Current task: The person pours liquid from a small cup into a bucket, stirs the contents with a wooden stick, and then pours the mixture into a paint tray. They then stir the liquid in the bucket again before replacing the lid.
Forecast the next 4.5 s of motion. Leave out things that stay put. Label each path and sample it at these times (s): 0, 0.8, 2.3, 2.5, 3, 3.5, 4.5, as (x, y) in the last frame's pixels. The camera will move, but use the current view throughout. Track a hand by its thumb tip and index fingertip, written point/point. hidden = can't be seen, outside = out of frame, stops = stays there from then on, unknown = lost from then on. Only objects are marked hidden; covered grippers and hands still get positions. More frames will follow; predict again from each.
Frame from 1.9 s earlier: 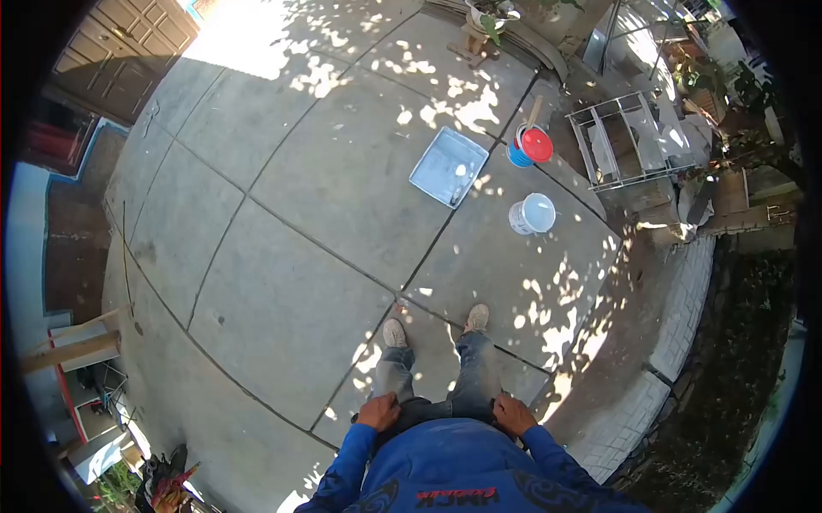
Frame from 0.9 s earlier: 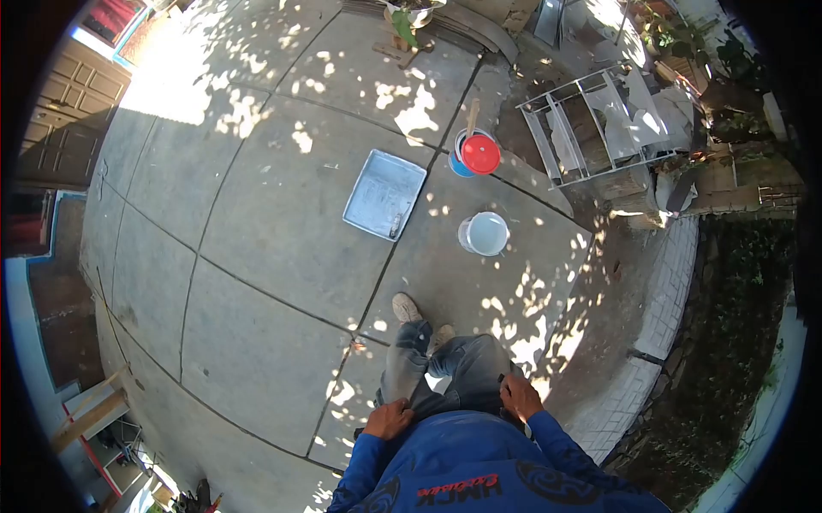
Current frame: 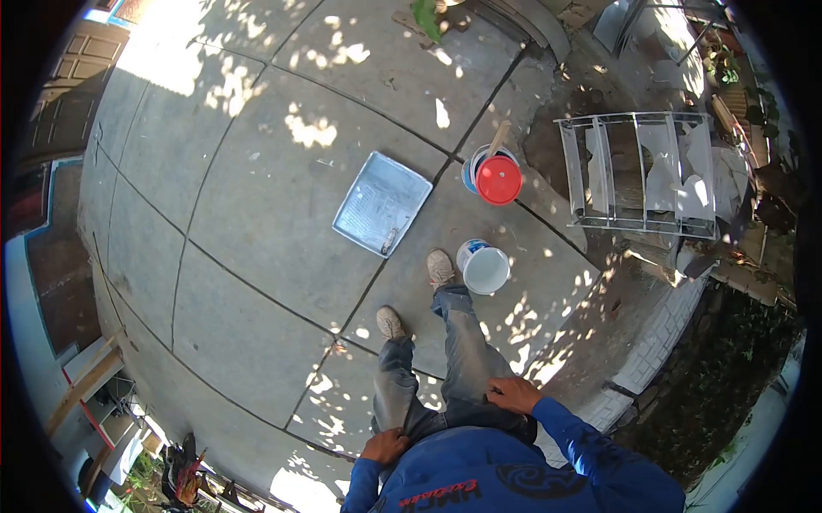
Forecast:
left hand: (406, 437)/(403, 437) (412, 435)/(412, 436) (483, 415)/(476, 411) (539, 396)/(529, 393) (564, 305)/(560, 304) (643, 13)/(640, 10) unknown
right hand: (489, 396)/(493, 391) (484, 373)/(486, 372) (572, 385)/(572, 381) (623, 370)/(622, 370) (653, 303)/(651, 299) (673, 193)/(670, 194) (675, 52)/(672, 52)

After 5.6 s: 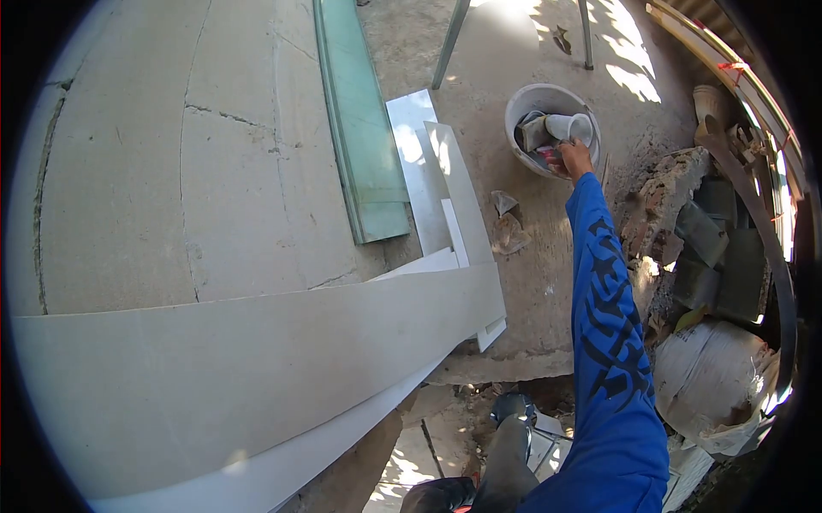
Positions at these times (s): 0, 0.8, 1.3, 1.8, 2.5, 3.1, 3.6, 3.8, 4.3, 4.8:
small translucent plastic cup: (570, 128) (537, 418) outside hidden outside outside outside outside outside outside
right hand: (557, 146)/(564, 138) (563, 367)/(572, 359) outside unknown

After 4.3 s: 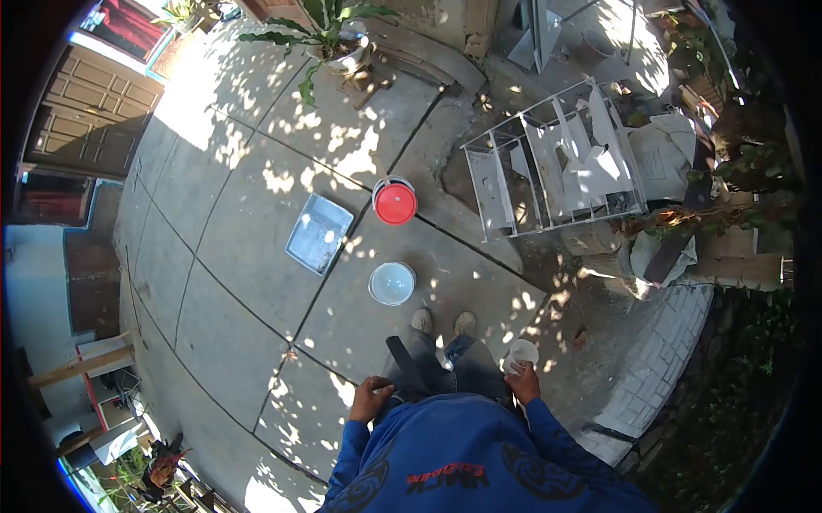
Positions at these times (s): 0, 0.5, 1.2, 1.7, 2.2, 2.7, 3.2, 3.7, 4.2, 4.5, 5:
small translucent plastic cup: (520, 357) (454, 360) (380, 377) (330, 372) (349, 277) (361, 245) stops
round red lid: (396, 204) (396, 204) (396, 204) (396, 204) (396, 204) (396, 204) (396, 204) (396, 204) (391, 205) (397, 218) (434, 296)
left hand: (392, 387)/(388, 381) (301, 406)/(302, 405) (254, 395)/(255, 394) (225, 398)/(234, 396) (236, 360)/(241, 365) (280, 270)/(284, 267) (286, 269)/(289, 266) (284, 265)/(287, 261) (288, 262)/(291, 259) stops
right hand: (504, 377)/(518, 361) (424, 382)/(446, 367) (355, 402)/(373, 387) (308, 398)/(323, 381) (336, 296)/(344, 285) (358, 257)/(361, 251) (365, 256)/(367, 247) (398, 221)/(402, 228) (404, 220)/(404, 226) (415, 232)/(414, 237) (442, 313)/(438, 313)

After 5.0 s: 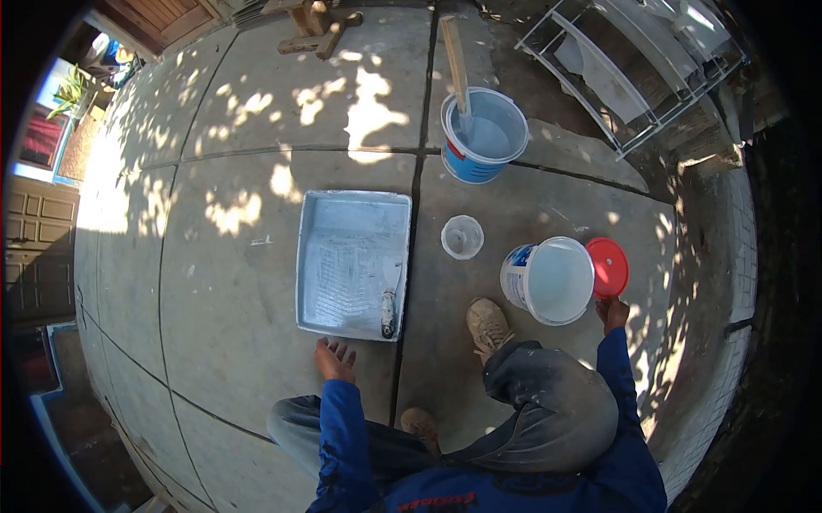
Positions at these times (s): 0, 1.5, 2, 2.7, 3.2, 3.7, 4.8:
round red lid: (606, 268) (571, 295) stops
white plastic bucket: (548, 280) (546, 255) (542, 244) (531, 245) stops
wooden stirring stick: (457, 71) (457, 71) (457, 71) (457, 71) (456, 60) (492, 100) (509, 106)
left hand: (323, 337)/(326, 337) (321, 309)/(321, 304) (264, 337)/(241, 322) (291, 372)/(279, 355) (291, 377)/(280, 359) (303, 386)/(277, 360) (299, 382)/(274, 355)
right hand: (613, 290)/(604, 295) (567, 288)/(565, 279) (565, 273)/(559, 270) (570, 209)/(584, 198) (444, 71)/(463, 53) (483, 114)/(486, 103) (495, 108)/(502, 108)

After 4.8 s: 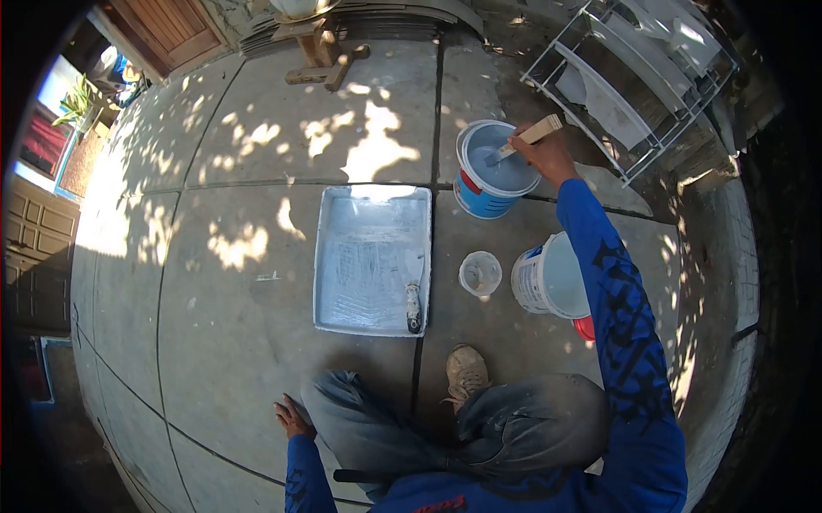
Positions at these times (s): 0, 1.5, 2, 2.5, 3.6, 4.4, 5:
left hand: (306, 423)/(280, 395) (273, 491)/(319, 488) unknown

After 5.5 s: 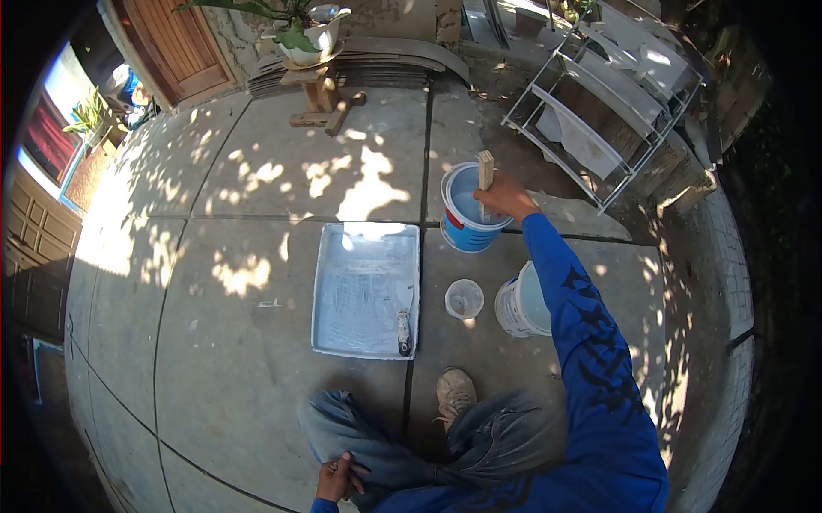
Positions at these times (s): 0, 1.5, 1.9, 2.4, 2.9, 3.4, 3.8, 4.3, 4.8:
wooden stirring stick: (485, 182) (481, 176) (498, 179) (498, 174) (492, 175) (495, 177) (499, 180) (507, 179) (491, 181)
right hand: (475, 191)/(488, 191) (471, 187)/(481, 191) (486, 181)/(498, 177) (485, 177)/(490, 179) (478, 184)/(484, 188) (482, 181)/(487, 183) (489, 181)/(495, 185) (494, 183)/(499, 186) (477, 190)/(482, 192)

